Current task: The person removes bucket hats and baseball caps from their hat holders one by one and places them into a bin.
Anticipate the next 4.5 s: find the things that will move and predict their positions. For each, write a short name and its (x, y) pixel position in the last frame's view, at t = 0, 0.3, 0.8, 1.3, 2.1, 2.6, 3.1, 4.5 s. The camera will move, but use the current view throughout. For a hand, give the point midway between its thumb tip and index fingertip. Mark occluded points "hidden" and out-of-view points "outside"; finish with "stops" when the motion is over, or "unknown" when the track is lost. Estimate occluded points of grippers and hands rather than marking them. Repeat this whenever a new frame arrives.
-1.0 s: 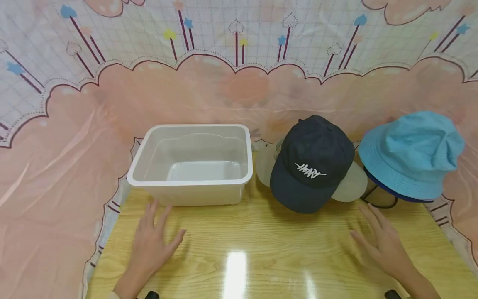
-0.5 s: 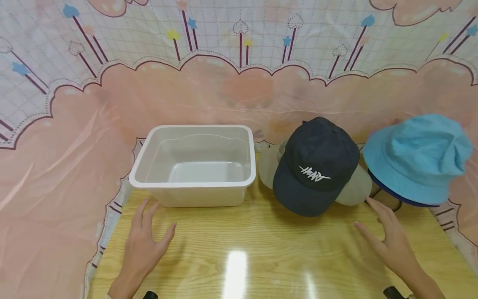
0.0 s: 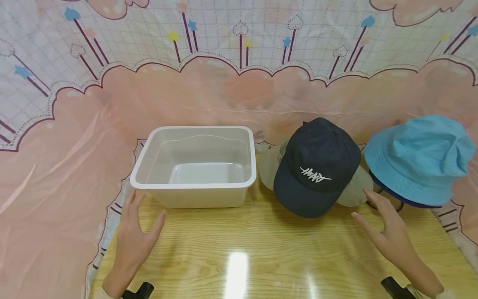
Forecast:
left hand: (150, 204) (147, 196) (142, 179) (140, 169) stops
right hand: (353, 202) (354, 197) (355, 184) (355, 170) (348, 155) (340, 150) (329, 140) (325, 135)

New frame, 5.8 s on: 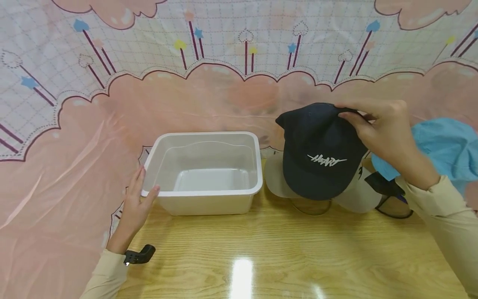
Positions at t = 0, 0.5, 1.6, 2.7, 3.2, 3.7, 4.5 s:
navy baseball cap with white lettering: (323, 149) (303, 141) (246, 125) (209, 155) (211, 170) (205, 178) (195, 175)
right hand: (332, 109) (306, 94) (242, 83) (202, 122) (201, 147) (194, 161) (192, 173)

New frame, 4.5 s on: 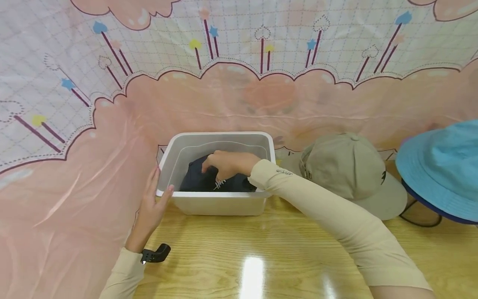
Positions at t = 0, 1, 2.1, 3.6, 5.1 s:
right hand: (205, 176) (222, 158) (245, 153) (316, 143) (339, 144)

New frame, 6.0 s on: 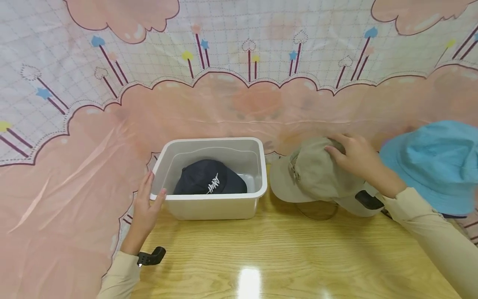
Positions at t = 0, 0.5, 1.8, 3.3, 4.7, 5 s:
khaki baseball cap with small black logo: (329, 171) (328, 170) (333, 168) (339, 167) (359, 145) (348, 139)
right hand: (320, 141) (323, 138) (329, 139) (346, 132) (389, 93) (378, 85)

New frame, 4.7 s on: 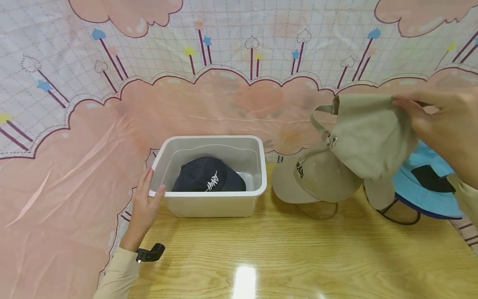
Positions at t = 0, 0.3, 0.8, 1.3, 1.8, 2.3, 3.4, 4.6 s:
khaki baseball cap with small black logo: (369, 141) (361, 134) (340, 127) (326, 115) (308, 106) (274, 112) (224, 131) (205, 152)
right hand: (392, 93) (381, 85) (354, 80) (340, 67) (320, 57) (285, 61) (226, 87) (199, 110)

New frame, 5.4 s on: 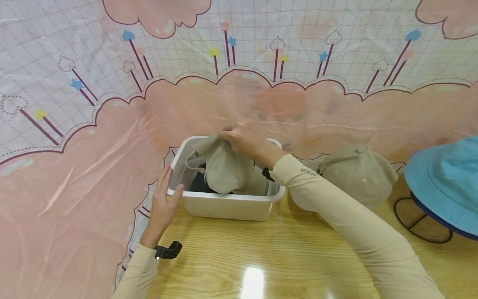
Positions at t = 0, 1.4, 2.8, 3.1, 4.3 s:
khaki baseball cap with small black logo: (227, 167) (219, 178) (230, 184) stops
right hand: (222, 136) (216, 165) (237, 175) (245, 169) (280, 152)

